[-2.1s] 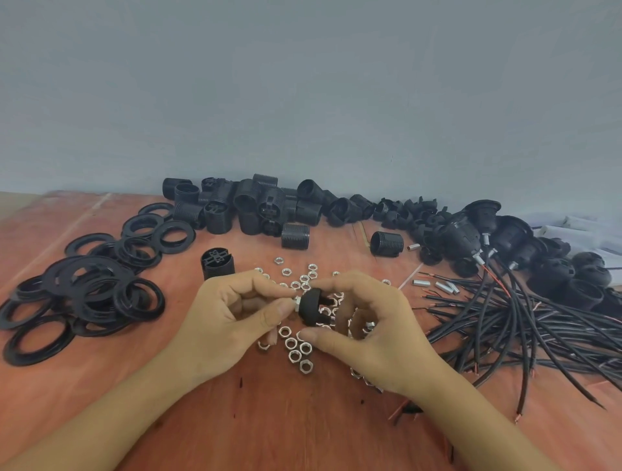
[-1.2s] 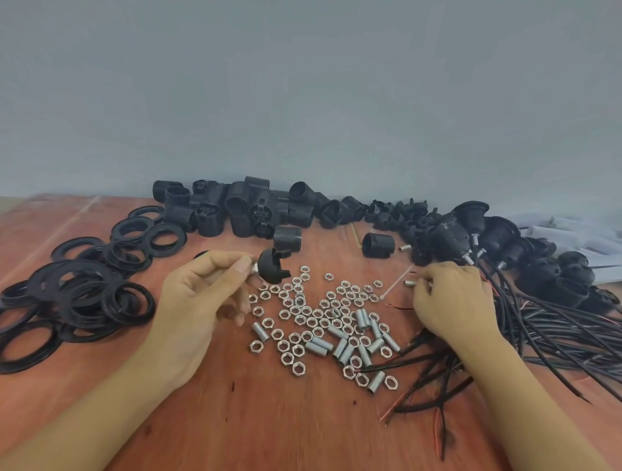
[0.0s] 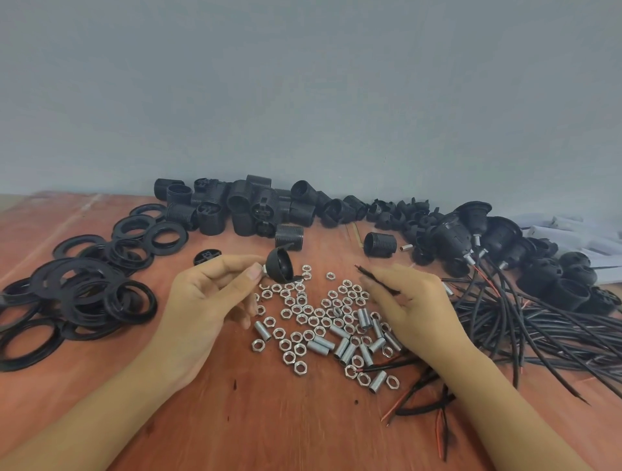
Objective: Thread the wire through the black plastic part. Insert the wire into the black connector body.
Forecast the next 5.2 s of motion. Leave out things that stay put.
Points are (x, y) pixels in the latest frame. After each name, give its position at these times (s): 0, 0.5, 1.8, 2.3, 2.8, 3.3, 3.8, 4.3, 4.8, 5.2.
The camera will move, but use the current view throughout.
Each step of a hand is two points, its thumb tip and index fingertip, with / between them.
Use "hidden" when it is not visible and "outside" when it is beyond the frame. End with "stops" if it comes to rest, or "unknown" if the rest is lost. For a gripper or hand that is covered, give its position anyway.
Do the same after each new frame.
black plastic cap with metal stem: (278, 265) (286, 281) (291, 288) (299, 307) (319, 332) (319, 338) (324, 339) (299, 323) (272, 306) (260, 303)
black cable with red and black wires: (391, 289) (343, 303) (340, 300) (331, 301) (259, 396) (265, 407) (301, 413) (282, 408) (238, 406) (221, 413)
left hand: (258, 275)/(273, 266) (265, 282)/(281, 270) (266, 285)/(280, 286) (281, 317)/(274, 319) (308, 347)/(321, 323) (310, 355)/(317, 321) (327, 363)/(319, 335) (318, 343)/(300, 322) (300, 303)/(285, 299) (282, 303)/(281, 316)
right hand: (365, 274)/(358, 278) (322, 297)/(317, 287) (350, 286)/(340, 275) (370, 268)/(359, 240) (345, 277)/(342, 254) (341, 291)/(353, 258) (324, 290)/(331, 261) (315, 294)/(303, 297) (308, 310)/(284, 298) (298, 313)/(281, 284)

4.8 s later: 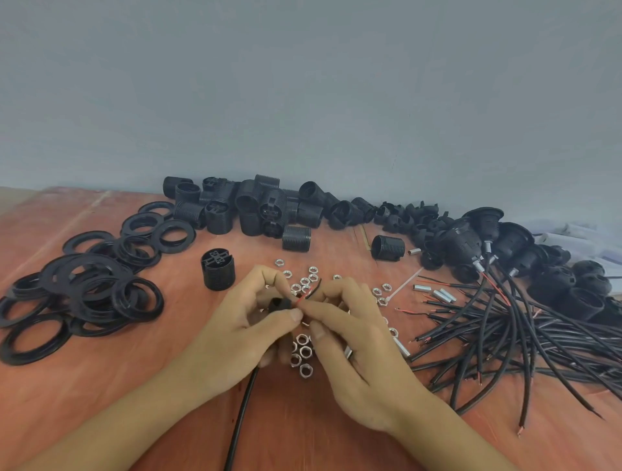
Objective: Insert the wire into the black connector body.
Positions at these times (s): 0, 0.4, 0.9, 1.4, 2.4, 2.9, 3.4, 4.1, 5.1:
black plastic cap with metal stem: (280, 308) (268, 305) (246, 290) (252, 304) (242, 300) (245, 306) (256, 319) (269, 347) (258, 324)
black cable with red and black wires: (243, 408) (227, 415) (202, 412) (168, 420) (166, 431) (172, 430) (167, 439) (153, 459) (153, 453)
black threaded socket body: (312, 193) (312, 193) (312, 193) (310, 192) (342, 287) (327, 298) (320, 305) (327, 303) (321, 305)
left hand: (308, 305)/(293, 301) (290, 305)/(288, 318) (271, 286)/(259, 302) (281, 301)/(277, 304) (284, 281)/(281, 288) (294, 290)/(290, 294) (301, 305)/(298, 313) (312, 324)/(309, 325) (298, 301)/(297, 307)
right hand: (316, 313)/(292, 300) (306, 316)/(290, 286) (306, 223)/(290, 226) (311, 221)/(316, 211) (351, 263)/(320, 277) (329, 272)/(306, 292) (320, 277)/(293, 294) (327, 275)/(299, 295) (324, 282)/(299, 289)

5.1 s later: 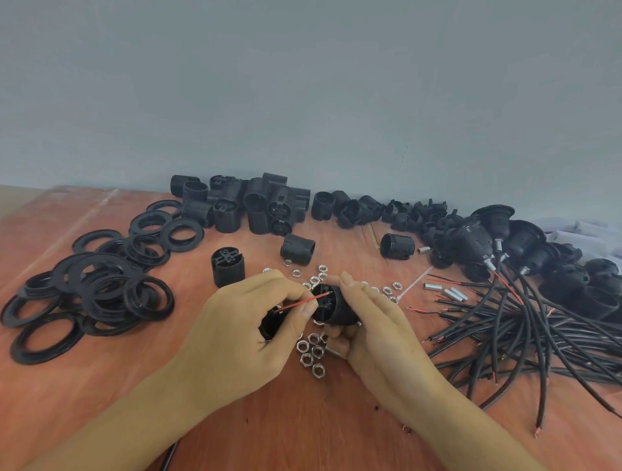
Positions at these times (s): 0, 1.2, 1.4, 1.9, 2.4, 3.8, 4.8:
black cable with red and black wires: (171, 454) (171, 453) (171, 453) (172, 461) (190, 440) (223, 427) (213, 435)
left hand: (312, 300)/(311, 306) (309, 303)/(306, 302) (301, 296)/(304, 302) (315, 309)/(318, 312) (320, 306)/(319, 309) (316, 295)/(321, 291) (311, 309)/(322, 311)
right hand: (338, 280)/(312, 287) (341, 281)/(312, 289) (338, 286)/(319, 290) (337, 287)/(333, 291) (340, 283)/(332, 290) (352, 300)/(339, 280) (351, 303)/(343, 283)

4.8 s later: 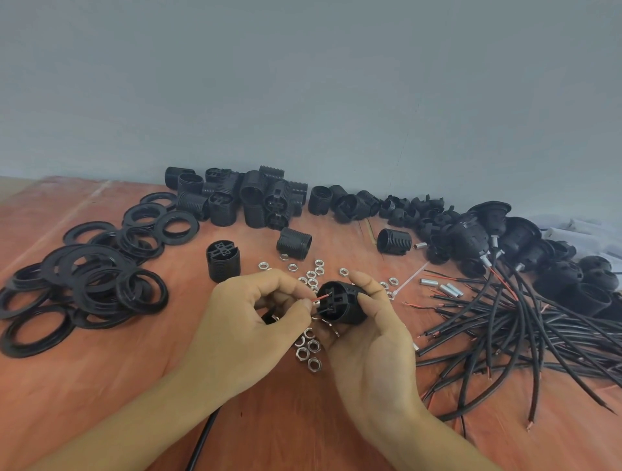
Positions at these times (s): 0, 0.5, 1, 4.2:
black cable with red and black wires: (207, 429) (202, 430) (200, 426) (189, 435)
right hand: (347, 298)/(340, 278) (342, 297)/(332, 284) (345, 302)/(329, 284) (329, 297)/(320, 288)

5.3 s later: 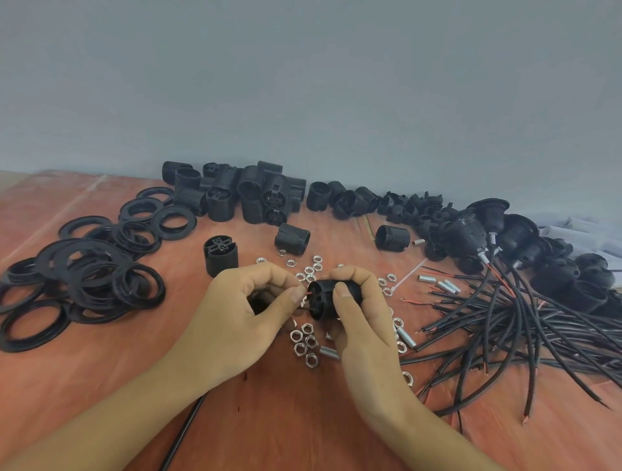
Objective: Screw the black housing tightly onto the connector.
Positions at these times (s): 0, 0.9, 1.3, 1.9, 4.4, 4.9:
black plastic cap with metal stem: (259, 302) (311, 304) (308, 302) (308, 309) (177, 256) (246, 268)
black cable with red and black wires: (190, 419) (231, 410) (218, 414) (186, 412) (132, 405) (145, 398)
black threaded socket body: (333, 299) (339, 279) (332, 281) (344, 308) (195, 225) (279, 259)
black plastic ring: (174, 222) (174, 222) (174, 222) (174, 222) (163, 215) (302, 240)
left hand: (301, 290)/(305, 297) (335, 324)/(348, 281) (332, 317)/(346, 271) (325, 319)/(336, 330) (173, 229)/(217, 251) (282, 282)/(278, 240)
right hand: (333, 287)/(321, 282) (347, 271)/(336, 235) (346, 274)/(326, 243) (327, 274)/(327, 308) (185, 207)/(191, 222) (316, 258)/(308, 267)

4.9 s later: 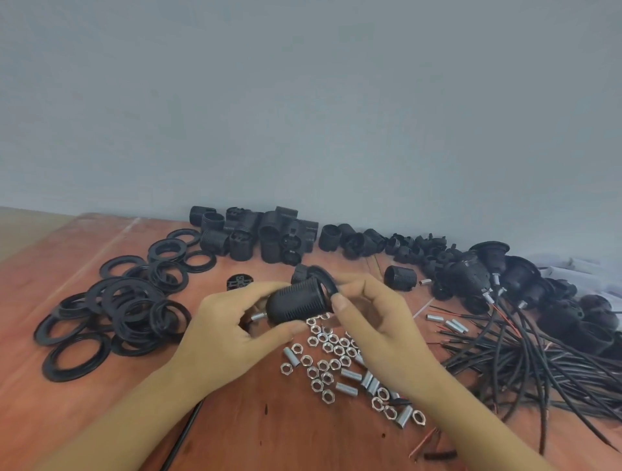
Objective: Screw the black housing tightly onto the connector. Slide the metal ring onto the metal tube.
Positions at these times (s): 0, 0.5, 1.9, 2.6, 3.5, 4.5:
black plastic cap with metal stem: (277, 308) (285, 320) (280, 305) (465, 205) (453, 248) (453, 248)
black cable with red and black wires: (191, 422) (188, 424) (184, 426) (504, 342) (512, 302) (512, 302)
black threaded socket body: (304, 300) (313, 315) (304, 299) (455, 182) (437, 246) (437, 246)
black plastic ring: (324, 284) (332, 312) (321, 296) (452, 167) (428, 244) (428, 244)
left hand: (304, 320)/(300, 281) (309, 333)/(307, 308) (304, 320)/(298, 280) (277, 296)/(297, 295) (322, 321)/(325, 317) (301, 359)/(299, 357)
right hand: (333, 298)/(326, 306) (333, 343)/(339, 289) (332, 303)/(322, 319) (436, 174)/(446, 184) (362, 309)/(362, 294) (307, 375)/(314, 367)

